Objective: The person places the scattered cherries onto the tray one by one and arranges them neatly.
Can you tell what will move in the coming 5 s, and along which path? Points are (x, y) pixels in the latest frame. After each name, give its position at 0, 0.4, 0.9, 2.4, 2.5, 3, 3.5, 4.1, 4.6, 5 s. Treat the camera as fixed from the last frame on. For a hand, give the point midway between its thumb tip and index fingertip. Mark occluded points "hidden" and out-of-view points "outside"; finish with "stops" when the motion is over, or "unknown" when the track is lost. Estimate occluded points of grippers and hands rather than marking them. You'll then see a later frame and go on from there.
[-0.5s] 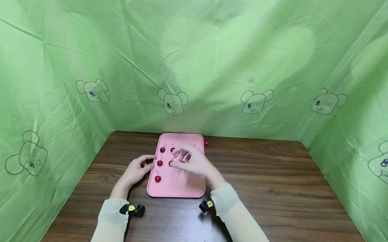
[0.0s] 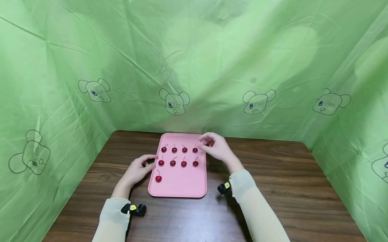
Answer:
red cherry with stem: (207, 143) (208, 142) (208, 143) (216, 148) (216, 148) (215, 149) (215, 149) (214, 149) (214, 148) (214, 145)
right hand: (198, 144) (207, 142) (206, 141) (212, 150) (212, 150) (212, 150) (213, 151) (212, 151) (212, 149) (211, 147)

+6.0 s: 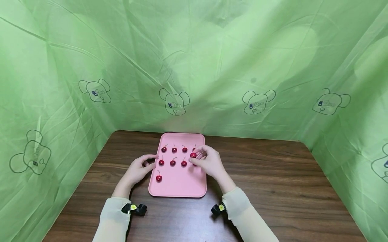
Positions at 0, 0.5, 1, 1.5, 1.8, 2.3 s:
red cherry with stem: (193, 155) (181, 164) (173, 173) (172, 176) (173, 177) hidden
right hand: (191, 157) (178, 167) (170, 175) (169, 180) (169, 181) unknown

